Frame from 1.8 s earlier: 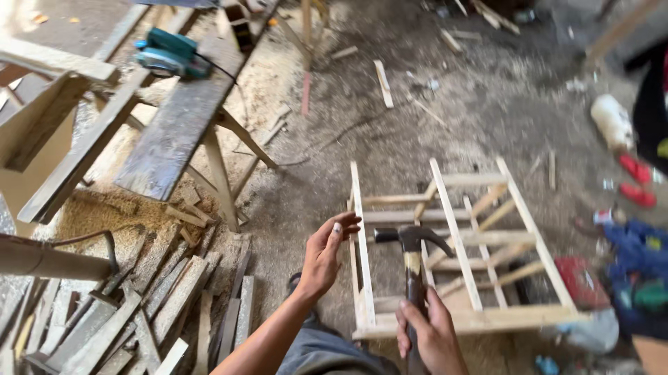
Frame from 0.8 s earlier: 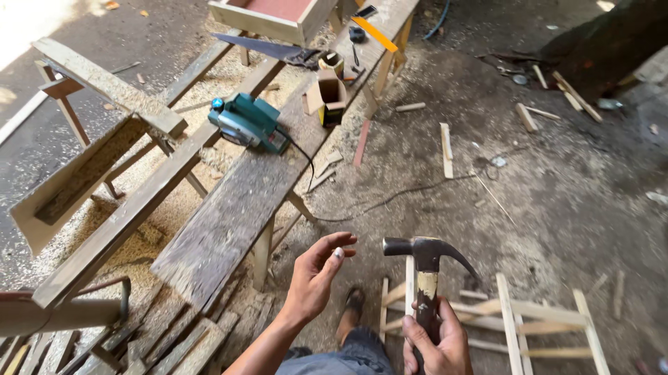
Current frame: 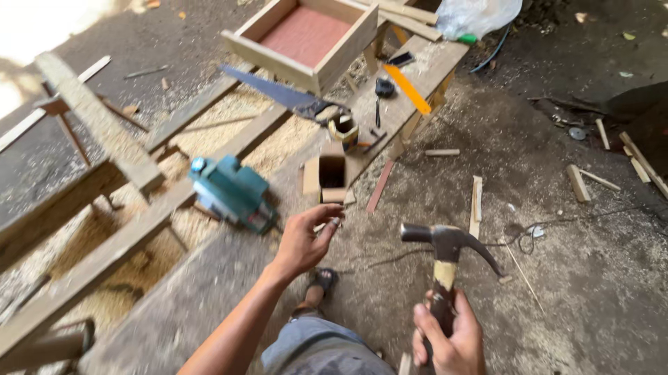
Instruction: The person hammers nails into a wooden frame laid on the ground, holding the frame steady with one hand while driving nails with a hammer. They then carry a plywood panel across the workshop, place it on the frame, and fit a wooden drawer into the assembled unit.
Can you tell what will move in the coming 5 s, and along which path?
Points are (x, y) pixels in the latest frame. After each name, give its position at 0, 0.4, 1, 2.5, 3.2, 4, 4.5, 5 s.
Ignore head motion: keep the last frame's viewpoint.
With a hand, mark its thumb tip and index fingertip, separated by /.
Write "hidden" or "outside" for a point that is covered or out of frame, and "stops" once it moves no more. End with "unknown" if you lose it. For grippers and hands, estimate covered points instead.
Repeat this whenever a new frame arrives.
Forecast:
claw hammer: (445, 275) (425, 229) (425, 197) outside outside outside outside outside
left hand: (336, 223)/(341, 209) (339, 192)/(339, 192) (334, 194)/(332, 199) outside outside outside outside outside
right hand: (417, 309)/(427, 298) (400, 256)/(410, 247) (404, 222)/(411, 218) outside outside outside outside outside

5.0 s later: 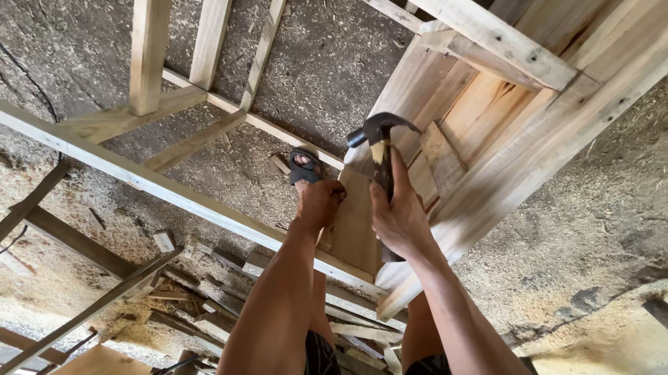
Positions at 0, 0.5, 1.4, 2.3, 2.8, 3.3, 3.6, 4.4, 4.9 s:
claw hammer: (382, 165) (382, 166) (375, 162) (387, 180) (399, 190) (402, 182) (412, 166) (410, 170) (401, 177)
left hand: (340, 192)/(345, 191) (339, 198)/(343, 198) (339, 198)/(342, 194) (281, 229)/(291, 231) (294, 251)/(313, 229) (323, 201)/(361, 181) (328, 201)/(368, 178) (316, 212)/(354, 190) (322, 210)/(343, 195)
right hand: (372, 184)/(390, 145) (374, 192)/(390, 152) (376, 185)/(382, 144) (382, 202)/(393, 163) (396, 213)/(402, 167) (409, 206)/(402, 160) (413, 188)/(409, 144) (412, 190)/(414, 148) (405, 196)/(402, 155)

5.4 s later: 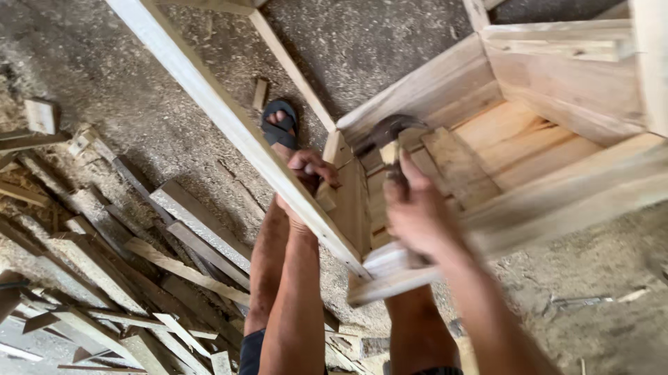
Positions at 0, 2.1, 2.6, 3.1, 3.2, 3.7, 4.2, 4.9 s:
claw hammer: (392, 165) (383, 179) (419, 155) (546, 163) (517, 171) (376, 181) (398, 175) (424, 176)
left hand: (287, 164)/(319, 161) (289, 161)/(311, 165) (293, 162)/(315, 166) (296, 164)/(319, 167) (295, 165)/(318, 168) (296, 164)/(319, 169) (305, 150)/(325, 160) (319, 182)/(321, 166)
right hand: (400, 173)/(413, 141) (391, 188)/(379, 188) (403, 174)/(453, 128) (492, 187)/(565, 174) (451, 204)/(527, 186) (382, 205)/(409, 154) (391, 181)/(408, 146) (409, 197)/(443, 157)

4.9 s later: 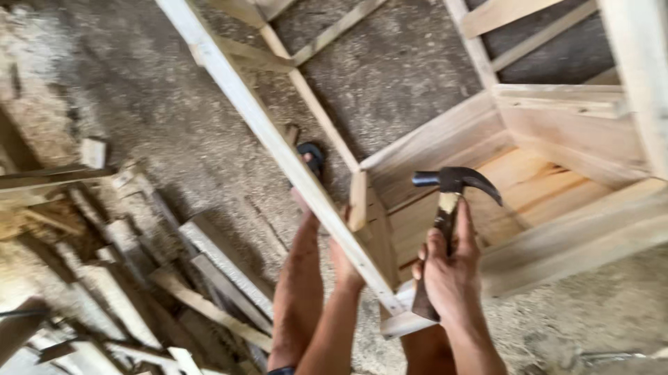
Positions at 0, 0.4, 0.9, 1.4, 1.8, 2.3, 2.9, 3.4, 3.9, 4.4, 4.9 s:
claw hammer: (446, 215) (427, 218) (404, 223) (620, 229) (460, 203) (394, 216) (442, 228) (439, 236) (419, 226) (503, 181) (440, 222)
left hand: (342, 219)/(343, 204) (342, 234)/(351, 221) (322, 213)/(358, 217) (316, 212)/(342, 197) (322, 199)/(340, 196) (319, 204)/(343, 201) (320, 199)/(350, 183) (328, 195)/(349, 182) (316, 197)/(343, 185) (317, 201)/(342, 190) (320, 190)/(328, 171)
right hand: (432, 234)/(463, 198) (414, 236)/(443, 202) (397, 241)/(420, 208) (546, 220)/(587, 201) (415, 234)/(462, 185) (389, 249)/(406, 204) (430, 250)/(458, 214) (426, 261)/(454, 223) (412, 247)/(432, 209) (466, 210)/(515, 171) (427, 244)/(447, 216)

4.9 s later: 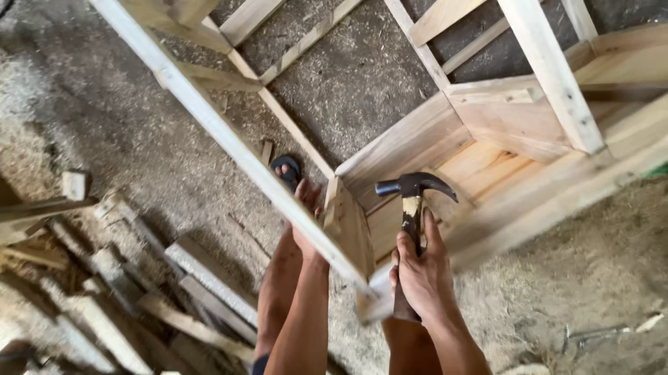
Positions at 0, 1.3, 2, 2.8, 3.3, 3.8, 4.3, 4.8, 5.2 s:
claw hammer: (411, 217) outside hidden outside outside outside hidden hidden hidden
left hand: (299, 199)/(305, 181) (295, 317)/(334, 232) outside outside outside unknown
right hand: (400, 239)/(417, 210) outside outside outside outside unknown

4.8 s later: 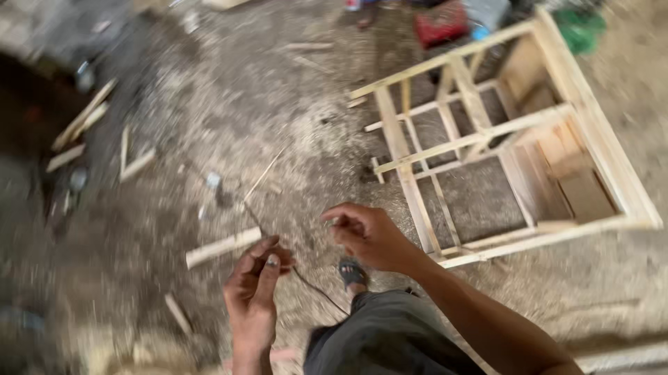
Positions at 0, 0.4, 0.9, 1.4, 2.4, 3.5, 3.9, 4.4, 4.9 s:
wooden desk frame with plywood top: (496, 151) (496, 151) (496, 151) (496, 151) (496, 151) (460, 142) (468, 138) (449, 131) (431, 132)
left hand: (274, 260)/(279, 244) (328, 151)/(337, 146) (416, 138)/(427, 143) (501, 113)/(508, 119) (571, 132)/(567, 135) (527, 115)/(507, 120) (519, 113)/(508, 117) (487, 99)/(469, 105) (469, 101)/(452, 108)
right hand: (333, 234)/(324, 223) (372, 169)/(372, 156) (439, 206)/(450, 200) (525, 203)/(536, 197) (584, 193)/(572, 197) (565, 201)/(541, 213) (561, 202)/(542, 211) (525, 210)/(507, 217) (507, 213)/(488, 219)

